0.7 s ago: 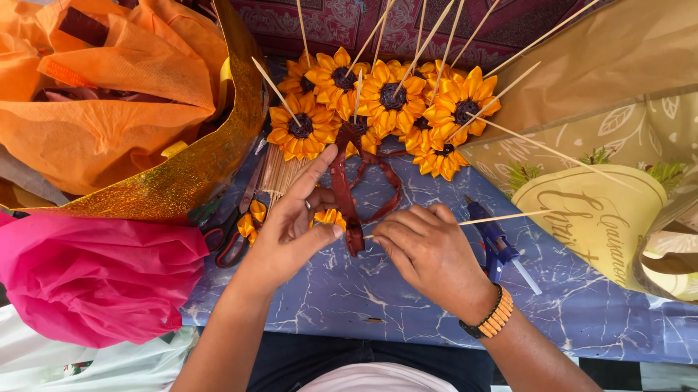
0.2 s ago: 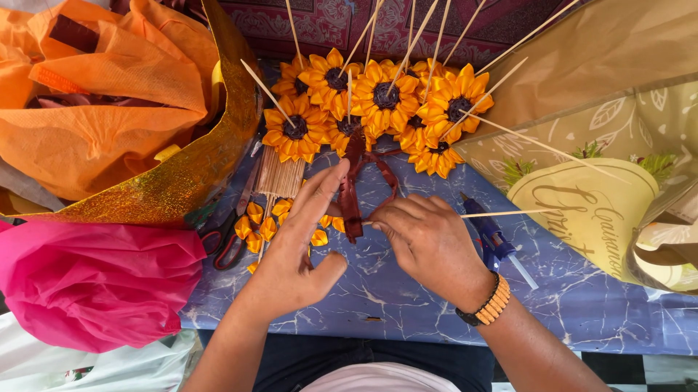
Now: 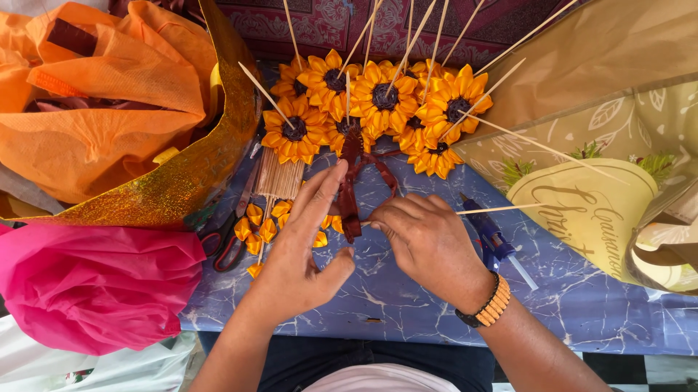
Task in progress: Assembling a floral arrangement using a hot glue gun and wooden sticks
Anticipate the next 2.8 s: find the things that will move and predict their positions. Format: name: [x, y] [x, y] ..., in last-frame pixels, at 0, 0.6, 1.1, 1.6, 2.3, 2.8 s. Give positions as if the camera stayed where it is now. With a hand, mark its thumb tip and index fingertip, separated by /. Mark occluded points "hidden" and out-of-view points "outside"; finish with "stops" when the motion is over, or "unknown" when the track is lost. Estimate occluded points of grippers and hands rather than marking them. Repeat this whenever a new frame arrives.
wooden skewer stick: [458, 213] [455, 206] [456, 198] [460, 184] [469, 165] [470, 143]
dark red satin ribbon: [348, 194] [345, 193] [345, 198] [349, 196] [351, 185] [343, 177]
left hand: [344, 252]/[346, 164] [339, 221]/[342, 175] [336, 231]/[344, 178] [340, 236]/[347, 180] [362, 218]/[336, 162] [355, 202]/[330, 158]
right hand: [382, 224]/[374, 226] [378, 225]/[378, 228] [372, 218]/[371, 224] [380, 211]/[374, 216] [378, 197]/[377, 202] [366, 187]/[365, 186]

